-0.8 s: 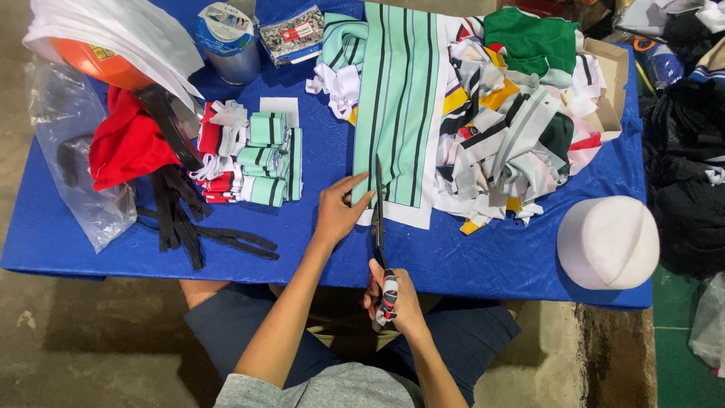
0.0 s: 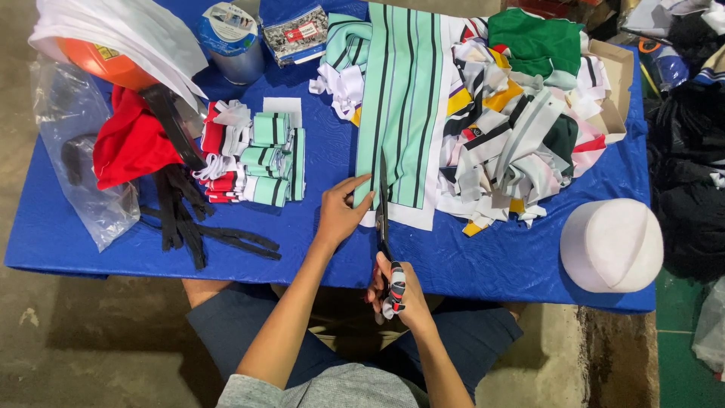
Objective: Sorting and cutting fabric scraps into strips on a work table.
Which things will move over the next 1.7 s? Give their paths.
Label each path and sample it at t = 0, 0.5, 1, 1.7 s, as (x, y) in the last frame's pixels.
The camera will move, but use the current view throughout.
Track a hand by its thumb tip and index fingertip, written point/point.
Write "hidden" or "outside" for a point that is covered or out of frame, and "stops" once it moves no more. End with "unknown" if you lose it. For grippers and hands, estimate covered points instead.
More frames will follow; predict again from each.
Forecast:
left hand: (372, 194)/(371, 175) (373, 193)/(372, 175) (371, 163)/(350, 163) (372, 169)/(367, 183)
right hand: (376, 255)/(379, 291) (374, 254)/(377, 290) (377, 254)/(376, 291) (389, 259)/(393, 301)

